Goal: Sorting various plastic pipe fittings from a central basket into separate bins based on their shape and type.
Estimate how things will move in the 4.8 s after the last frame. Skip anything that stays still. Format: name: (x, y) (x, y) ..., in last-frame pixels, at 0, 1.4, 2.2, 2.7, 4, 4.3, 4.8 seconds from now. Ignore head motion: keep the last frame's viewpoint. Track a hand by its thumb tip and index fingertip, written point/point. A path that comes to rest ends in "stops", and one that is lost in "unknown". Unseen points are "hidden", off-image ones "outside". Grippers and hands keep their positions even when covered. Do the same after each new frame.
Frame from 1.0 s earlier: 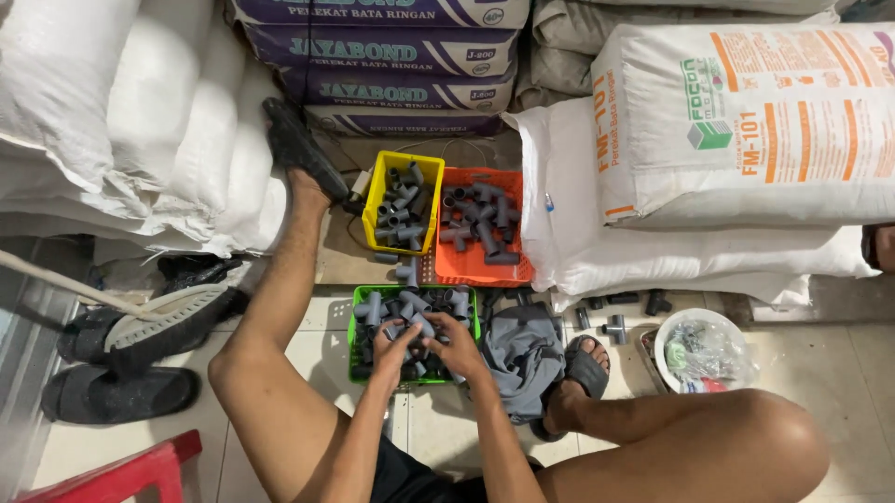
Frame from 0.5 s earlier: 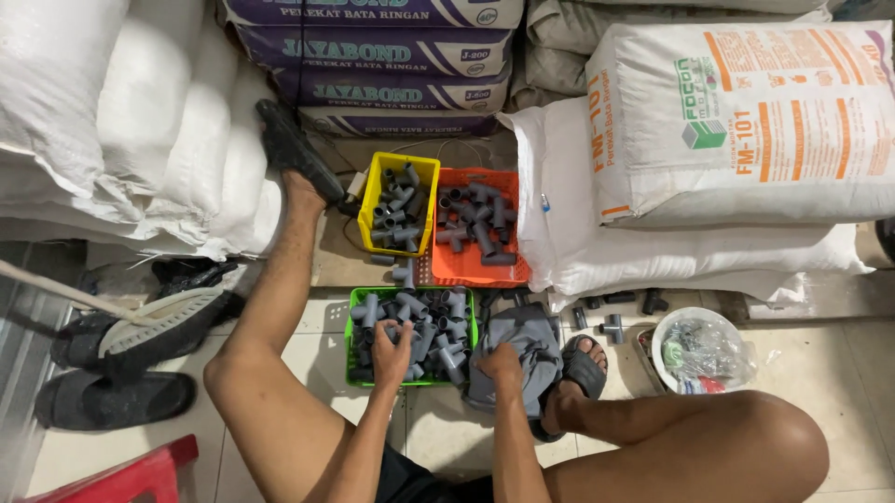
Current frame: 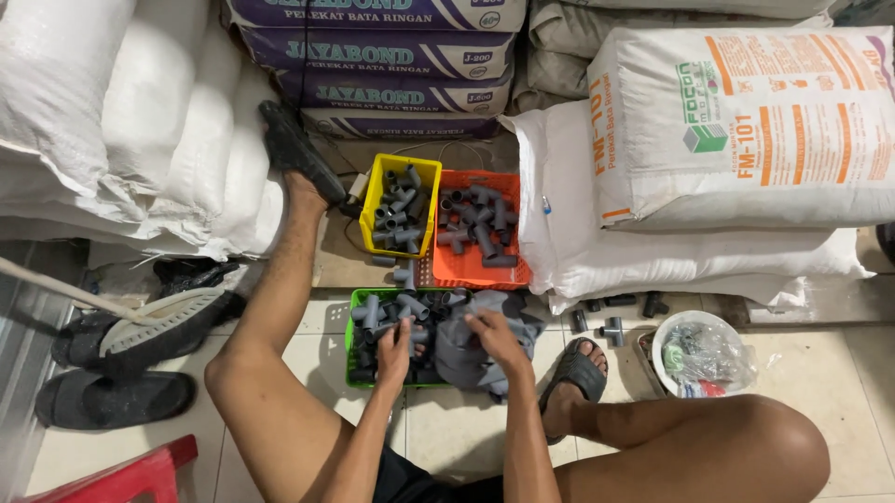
grey cloth rag: (480, 342) (493, 352) (497, 352) (487, 351) stops
grey plastic pipe fitting: (401, 331) (421, 334) (430, 332) (426, 332) stops
left hand: (404, 318)/(409, 317) (413, 327)/(424, 350) (434, 343)/(438, 349) (430, 325)/(422, 325) (416, 336)/(425, 359) (395, 332)/(416, 326) (421, 334)/(423, 335)
right hand: (470, 317)/(465, 323) (435, 333)/(442, 331) (447, 334)/(459, 320) (442, 332)/(447, 314) (437, 328)/(446, 340) (415, 339)/(431, 338) (428, 334)/(437, 330)

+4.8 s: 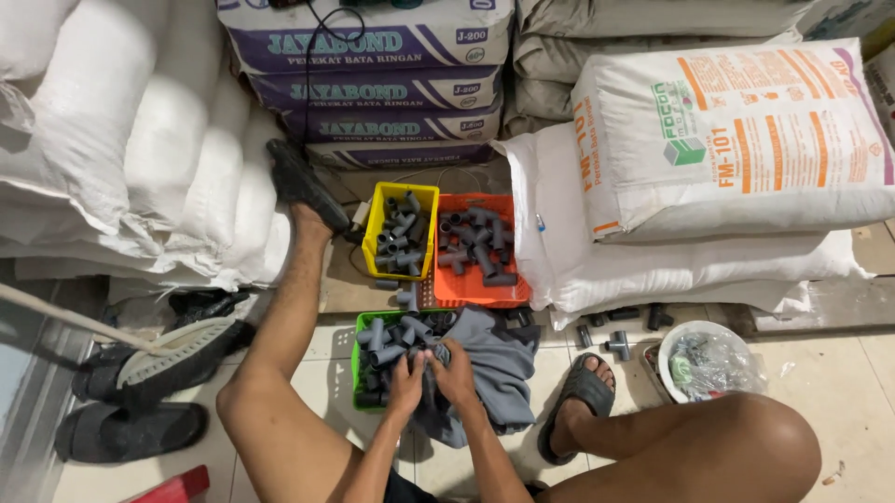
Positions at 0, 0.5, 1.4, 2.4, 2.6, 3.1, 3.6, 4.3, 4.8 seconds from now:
left hand: (421, 355)/(424, 357) (406, 356)/(411, 357) (420, 373)/(427, 340) (423, 347)/(432, 354) (425, 351)/(433, 352) (434, 352)/(441, 346) (435, 352)/(441, 354) (436, 349)/(433, 349) (427, 351)/(432, 374)
right hand: (428, 354)/(436, 351) (428, 353)/(429, 342) (427, 347)/(438, 350) (437, 349)/(452, 366) (454, 342)/(458, 367) (457, 341)/(469, 368) (445, 351)/(455, 361) (448, 336)/(458, 365) (442, 357)/(449, 355)

